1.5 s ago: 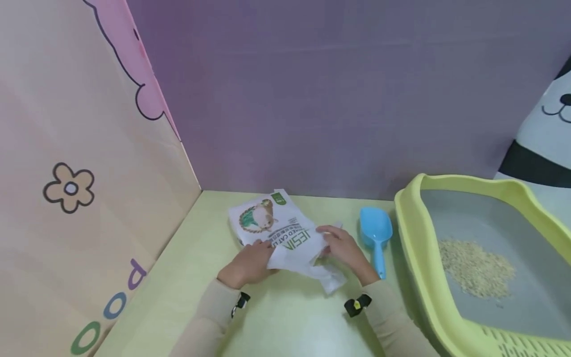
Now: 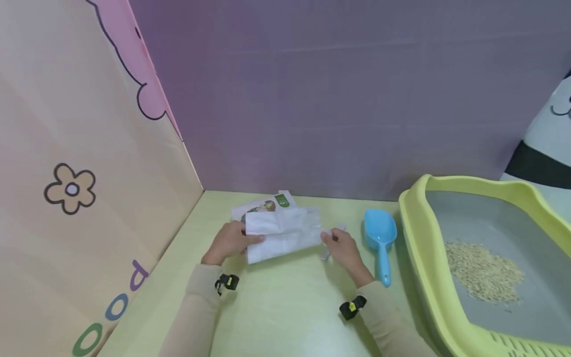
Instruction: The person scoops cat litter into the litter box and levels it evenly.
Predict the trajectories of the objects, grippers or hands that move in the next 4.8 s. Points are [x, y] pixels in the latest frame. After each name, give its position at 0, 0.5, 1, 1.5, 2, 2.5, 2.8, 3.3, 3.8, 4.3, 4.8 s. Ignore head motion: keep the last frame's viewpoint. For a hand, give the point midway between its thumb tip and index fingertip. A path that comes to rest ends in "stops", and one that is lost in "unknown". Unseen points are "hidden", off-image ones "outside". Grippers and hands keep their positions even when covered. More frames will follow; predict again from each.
white bag sealing clip: [331, 246] [331, 246] [331, 246] [331, 246] [335, 242] [334, 244] [332, 250] [329, 255] [323, 245] [308, 251] [308, 249]
left hand: [260, 239] [260, 225] [286, 244] [289, 250] [287, 251] [286, 250] [287, 249] stops
right hand: [328, 239] [326, 237] [328, 235] [334, 239] [343, 237] [346, 239] [343, 245] [339, 245] [323, 247] [312, 252] [311, 251]

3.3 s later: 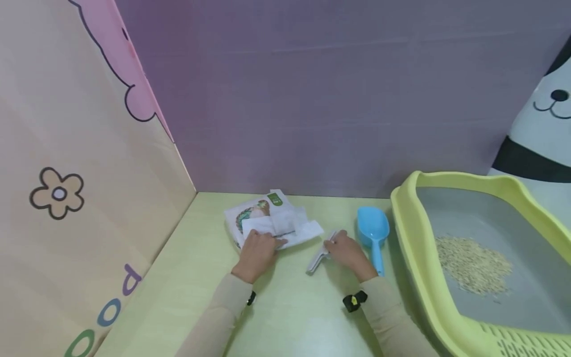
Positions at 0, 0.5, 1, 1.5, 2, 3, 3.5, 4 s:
white bag sealing clip: [322, 253] [314, 242] [299, 249] [298, 247] [297, 243] [300, 242] [299, 243] hidden
right hand: [333, 243] [317, 246] [306, 251] [305, 250] [303, 248] stops

